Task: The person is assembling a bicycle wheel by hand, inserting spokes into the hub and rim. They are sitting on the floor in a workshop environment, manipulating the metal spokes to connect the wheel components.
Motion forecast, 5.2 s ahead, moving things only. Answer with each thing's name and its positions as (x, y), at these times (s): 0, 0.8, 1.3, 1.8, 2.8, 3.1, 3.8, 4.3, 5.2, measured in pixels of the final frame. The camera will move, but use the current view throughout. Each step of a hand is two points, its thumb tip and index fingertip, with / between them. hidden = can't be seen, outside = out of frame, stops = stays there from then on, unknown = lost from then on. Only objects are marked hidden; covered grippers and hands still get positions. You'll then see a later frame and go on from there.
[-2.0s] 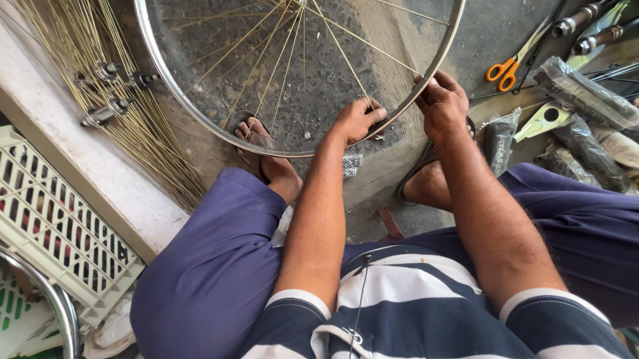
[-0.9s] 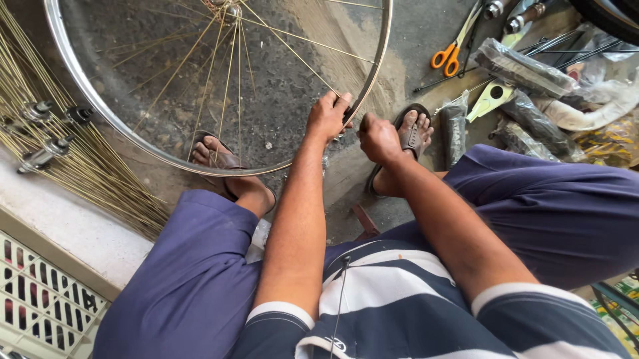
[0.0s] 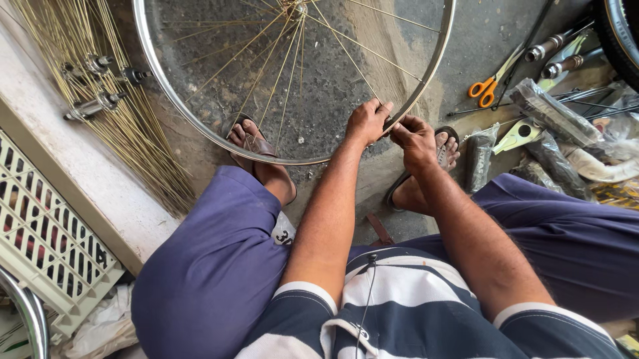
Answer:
bicycle wheel with hub and spokes: (296, 25) (295, 15) (294, 15) (297, 8) (302, 5) (302, 6) (304, 10) (302, 7) (297, 2)
left hand: (391, 103)/(381, 111) (392, 106)/(382, 116) (392, 98)/(391, 109) (395, 99)/(393, 110) (397, 98)/(396, 108) (397, 100)/(394, 109) (401, 98)/(398, 108) (400, 97)/(398, 109) (359, 66)/(353, 74)
right hand: (395, 125)/(396, 120) (393, 125)/(394, 119) (401, 122)/(402, 114) (406, 121)/(412, 117) (411, 113)/(412, 110) (412, 113)/(414, 111) (416, 114)/(415, 110) (415, 115)/(416, 110) (403, 119)/(398, 114)

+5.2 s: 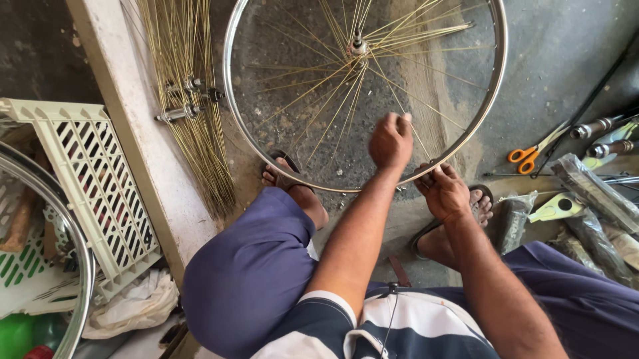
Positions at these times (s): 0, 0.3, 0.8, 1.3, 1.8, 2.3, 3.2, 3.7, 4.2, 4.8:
bicycle wheel with hub and spokes: (360, 56) (366, 55) (367, 57) (372, 57) (370, 56) (373, 59) (375, 62) (372, 59) (366, 66) (365, 64)
left hand: (406, 115)/(399, 121) (370, 114)/(348, 88) (363, 102)/(357, 101) (414, 100)/(385, 94) (421, 115)/(405, 99) (352, 71)/(354, 72) (404, 89)/(404, 98) (353, 57)/(358, 50) (339, 71)/(339, 63) (358, 140)/(353, 145)
right hand: (438, 168)/(434, 163) (443, 173)/(441, 166) (445, 177)/(443, 169) (455, 171)/(453, 164) (452, 171)/(454, 167) (460, 168)/(461, 158) (466, 158)/(460, 157) (450, 161)/(457, 157) (449, 161)/(455, 157) (432, 161)/(444, 158)

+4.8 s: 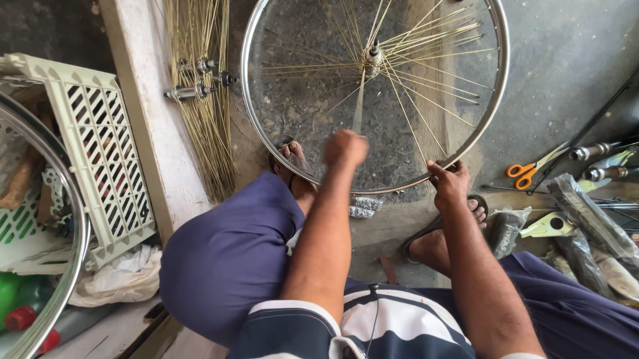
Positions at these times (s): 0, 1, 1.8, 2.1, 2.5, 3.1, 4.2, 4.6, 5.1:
left hand: (360, 137)/(355, 142) (440, 162)/(435, 161) (439, 155)/(431, 156) (439, 154)/(433, 156) (436, 154)/(429, 158) (447, 148)/(442, 154) (451, 143)/(448, 152) stops
right hand: (429, 164)/(441, 161) (493, 147)/(482, 140) (389, 203)/(389, 194) (386, 202)/(387, 197) (409, 192)/(409, 192) (470, 172)/(471, 167) (464, 160)/(454, 170) (473, 161)/(452, 173) (473, 157)/(457, 175)

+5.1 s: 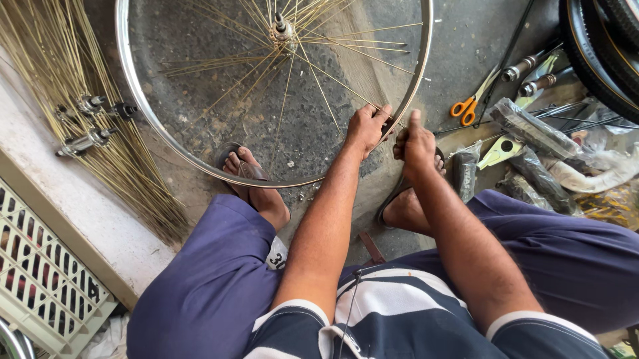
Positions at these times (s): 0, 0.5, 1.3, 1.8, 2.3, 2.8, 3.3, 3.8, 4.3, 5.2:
bicycle wheel with hub and spokes: (280, 42) (278, 39) (280, 54) (286, 67) (286, 68) (279, 69) (273, 64) (274, 61) (273, 54) (275, 50)
left hand: (390, 107)/(389, 116) (390, 105)/(387, 114) (366, 77)/(353, 79) (382, 127)/(379, 129) (379, 120)/(375, 126) (377, 119)/(370, 126) (379, 113)/(374, 126) (382, 114)/(376, 128) (381, 109)/(379, 118) (382, 109)/(381, 118)
right hand: (416, 114)/(405, 137) (414, 115)/(404, 136) (409, 103)/(406, 101) (421, 107)/(418, 108) (358, 177)/(359, 177) (371, 172)/(375, 173) (394, 141)/(395, 140) (395, 141)/(397, 140) (399, 134)/(399, 130) (398, 132)/(396, 129)

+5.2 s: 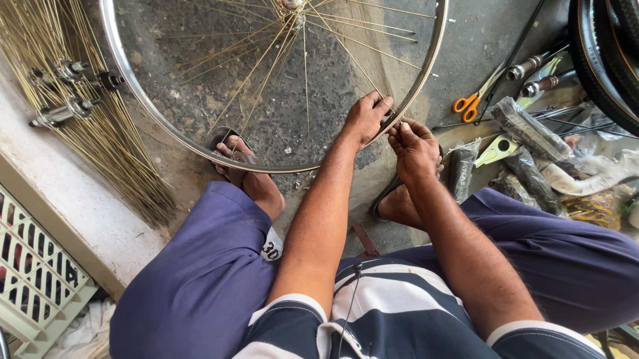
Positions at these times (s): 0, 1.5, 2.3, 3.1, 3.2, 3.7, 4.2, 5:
bicycle wheel with hub and spokes: (282, 26) (293, 5) (292, 10) outside (304, 1) (300, 3) (294, 7) (285, 3)
left hand: (391, 98)/(388, 109) (395, 96)/(389, 102) (396, 97)/(392, 107) (314, 63)/(282, 42) (306, 73)/(295, 66) (361, 56)/(352, 15) (329, 26)/outside (319, 58)/(313, 59)
right hand: (405, 125)/(403, 121) (415, 110)/(400, 123) (420, 116)/(404, 127) (427, 107)/(409, 115) (420, 109)/(412, 114) (406, 111)/(415, 108) (414, 111)/(415, 98) (400, 98)/(403, 89)

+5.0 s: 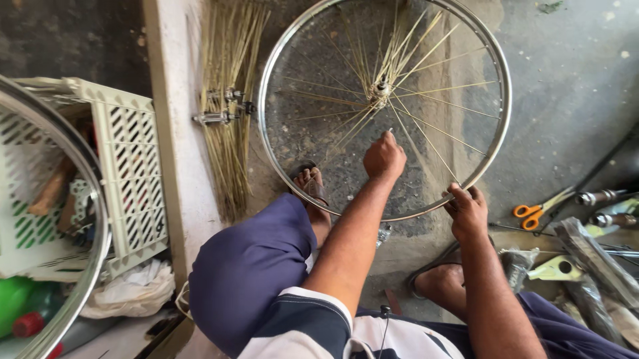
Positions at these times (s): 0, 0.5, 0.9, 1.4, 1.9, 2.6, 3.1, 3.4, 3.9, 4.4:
left hand: (395, 138)/(390, 139) (385, 124)/(375, 108) (408, 130)/(412, 115) (404, 143)/(401, 144) (371, 124)/(375, 139) (334, 136)/(331, 131) (392, 153)/(390, 158) (406, 154)/(400, 154) (391, 160)/(388, 157) (409, 160)/(396, 159)
right hand: (454, 187)/(459, 182) (480, 185)/(469, 189) (492, 188)/(463, 190) (448, 187)/(453, 186) (443, 192)/(455, 189) (451, 188)/(460, 187) (462, 185)/(467, 186) (464, 185)/(470, 186) (462, 186)/(470, 189) (456, 186)/(468, 185)

